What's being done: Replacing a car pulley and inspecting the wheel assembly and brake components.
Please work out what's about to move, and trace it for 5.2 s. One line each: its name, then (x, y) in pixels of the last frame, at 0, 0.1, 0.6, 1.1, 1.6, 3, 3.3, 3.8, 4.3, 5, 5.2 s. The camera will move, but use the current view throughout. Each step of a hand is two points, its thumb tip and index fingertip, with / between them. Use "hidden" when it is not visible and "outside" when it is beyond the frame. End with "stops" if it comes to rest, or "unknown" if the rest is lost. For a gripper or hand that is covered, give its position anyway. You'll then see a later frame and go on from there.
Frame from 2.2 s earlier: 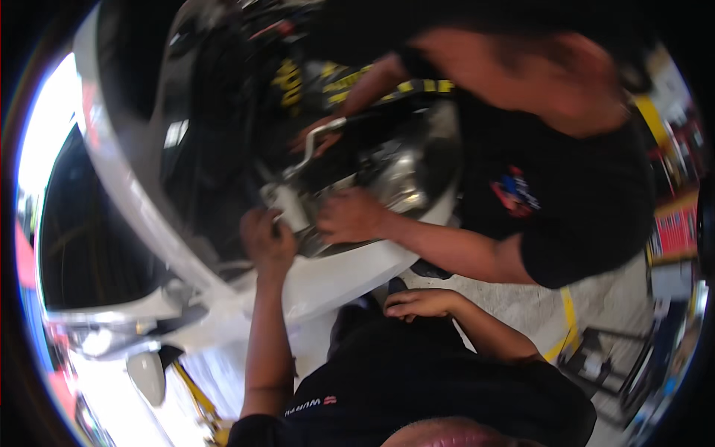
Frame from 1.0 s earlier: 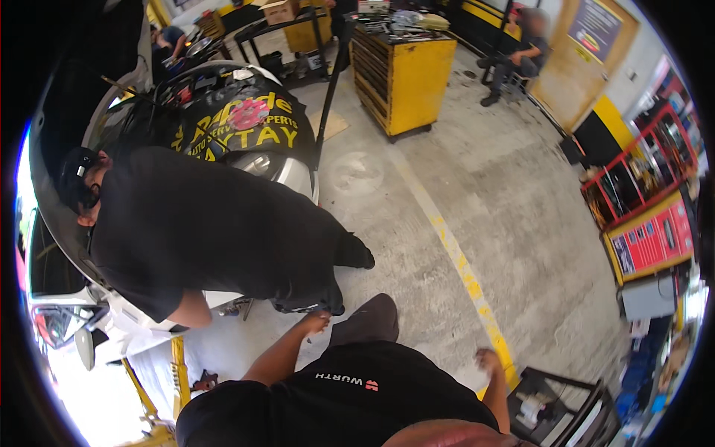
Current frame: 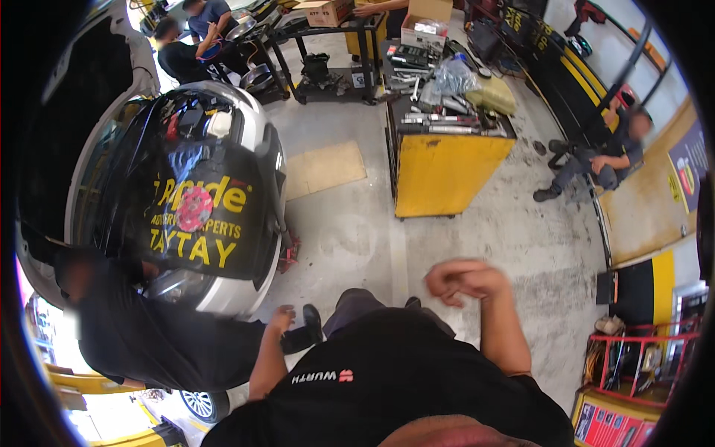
crumpled clear plastic bag: (454, 76) (454, 76) (454, 76) (449, 72) (448, 36) (429, 64) stops
left hand: (293, 312)/(293, 308) (274, 305)/(273, 299) (223, 149)/(224, 142) (323, 103)/(321, 104) (352, 247)/(345, 248) (376, 386)/(377, 385) (264, 296)/(248, 294) (255, 160)/(242, 148) (239, 141)/(237, 146) (261, 81)/(262, 83) (264, 62)/(264, 63)
right hand: (468, 277)/(439, 293) (414, 274)/(410, 293) (443, 118)/(443, 117) (456, 99)/(450, 81) (466, 29)/(468, 27) (319, 236)/(322, 239) (344, 220)/(342, 218) (339, 174)/(346, 174) (333, 161)/(340, 164) (363, 130)/(366, 134) (349, 107)/(352, 110)

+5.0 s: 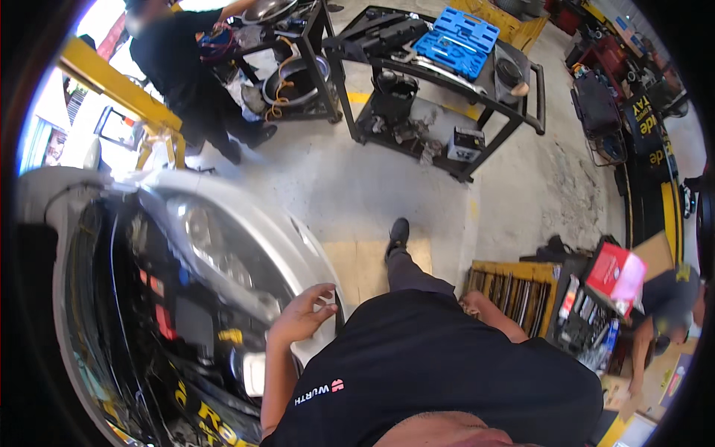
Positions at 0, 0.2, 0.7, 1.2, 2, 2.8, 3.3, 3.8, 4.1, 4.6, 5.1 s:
black round crankshaft pulley: (508, 73) (508, 73) (508, 73) (508, 73) (508, 73) (508, 73) (508, 73) (503, 78) (511, 79) (535, 57) (546, 304)
black engine valve cover: (378, 36) (378, 36) (378, 36) (382, 35) (366, 25) (369, 34) (381, 16) (381, 16) hidden hidden hidden
left hand: (335, 308)/(332, 288) (334, 224)/(332, 209) (330, 37)/(330, 34) (365, 39)/(354, 43) (338, 34)/(338, 37) (347, 35)/(338, 30) (478, 55)/(486, 42) (495, 85)/(498, 80) (509, 80)/(514, 71) (537, 44)/(544, 56) (557, 287)/(543, 315)
right hand: (459, 304)/(459, 305) (451, 256)/(453, 258) (397, 56)/(397, 63) (386, 55)/(387, 64) (353, 33)/(365, 42) (413, 161)/(418, 171) (393, 250)/(394, 253) (375, 306)/(378, 304) (411, 248)/(406, 252) (416, 241)/(412, 248) (503, 347)/(507, 348)

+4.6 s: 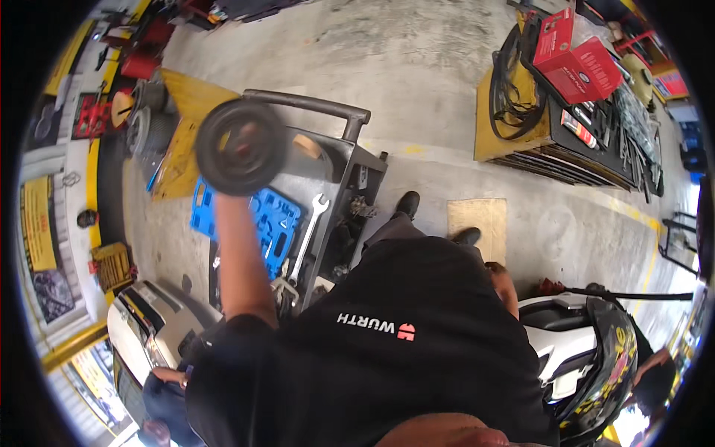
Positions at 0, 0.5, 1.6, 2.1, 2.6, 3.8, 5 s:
black round crankshaft pulley: (240, 146) (591, 194) (679, 233) (683, 195) (688, 186) (689, 294) (643, 371)
left hand: (216, 144)/(231, 127) (586, 189)/(598, 199) (678, 241)/(685, 225) (682, 203)/(687, 187) (692, 182)/(689, 186) (693, 292)/(691, 298) (642, 379)/(640, 374)
right hand: (484, 265)/(486, 262) (612, 259)/(611, 244) (691, 276)/(695, 271) (685, 261)/(679, 259) (658, 276)/(654, 280) (689, 297)/(686, 293) (646, 369)/(645, 366)

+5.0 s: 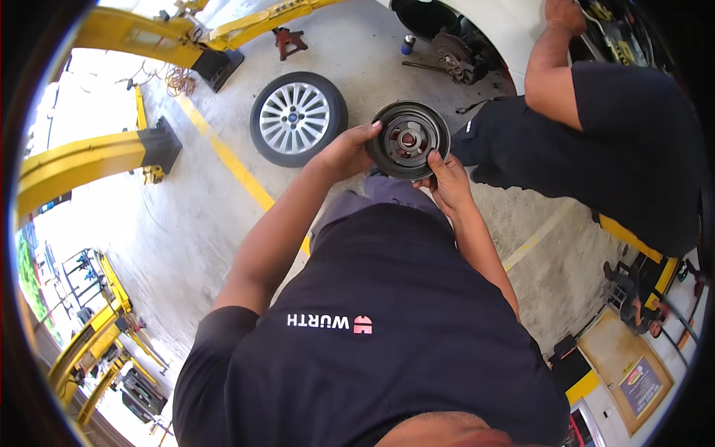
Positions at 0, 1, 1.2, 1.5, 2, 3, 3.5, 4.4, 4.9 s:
black round crankshaft pulley: (408, 140) (484, 18) (501, 24) (526, 30) outside (435, 148) (385, 147) (435, 119) (451, 108)
left hand: (378, 122)/(401, 127) (462, 12)/(497, 6) (472, 18)/(507, 12) (499, 18)/(521, 8) outside (416, 32)/(408, 29) (343, 29)/(341, 36) (432, 110)/(432, 113) (452, 104)/(452, 104)
right hand: (433, 152)/(419, 156) (471, 25)/(502, 26) (494, 26)/(524, 28) (531, 34)/(556, 41) (558, 3)/(564, 23) (435, 149)/(425, 141) (389, 147)/(374, 146) (439, 115)/(437, 120) (458, 110)/(455, 112)

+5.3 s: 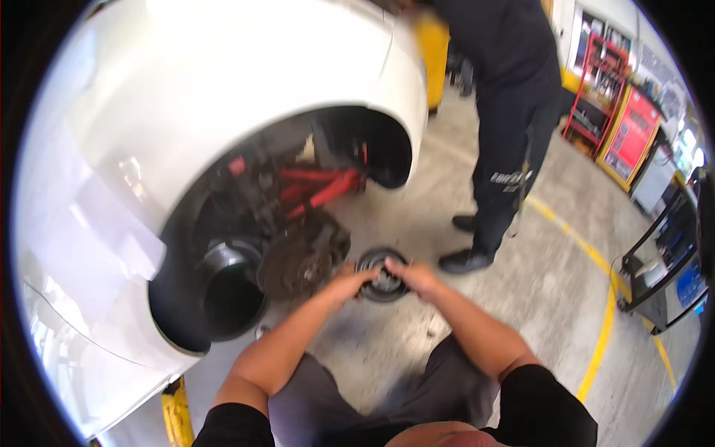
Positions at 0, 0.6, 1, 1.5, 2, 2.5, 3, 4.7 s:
black round crankshaft pulley: (383, 275) (397, 275) (381, 228) (326, 177) (293, 158) (284, 151) (285, 148) (283, 165)
left hand: (380, 273)/(376, 273) (390, 271)/(386, 268) (380, 225)/(373, 218) (324, 164)/(317, 168) (294, 152)/(287, 156) (280, 144)/(276, 142) (284, 139)/(281, 135) (265, 142)/(261, 143)
right hand: (391, 264)/(391, 273) (401, 261)/(401, 266) (392, 220)/(387, 214) (348, 184)/(343, 192) (355, 246)/(362, 249) (364, 256)/(363, 258) (361, 256)/(358, 258) (357, 260)/(355, 261)

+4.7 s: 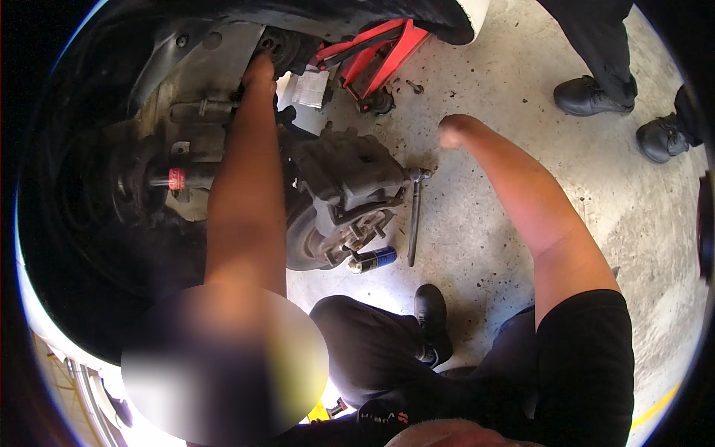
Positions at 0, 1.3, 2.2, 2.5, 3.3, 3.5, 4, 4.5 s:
black round crankshaft pulley: (278, 49) (306, 72) (313, 70) (312, 70) (484, 128) (520, 144) (520, 138) (519, 146)
left hand: (231, 48)/(233, 49) (274, 56)/(299, 79) (259, 47)/(295, 66) (260, 48)/(295, 67) (349, 181)/(324, 137) (359, 179)/(333, 138) (355, 180)/(328, 142) (358, 183)/(332, 145)
right hand: (436, 139)/(436, 137) (325, 69)/(338, 61) (326, 62)/(336, 85) (328, 60)/(333, 72) (467, 126)/(473, 117) (502, 146)/(509, 137) (506, 155)/(503, 134) (507, 161)/(506, 134)

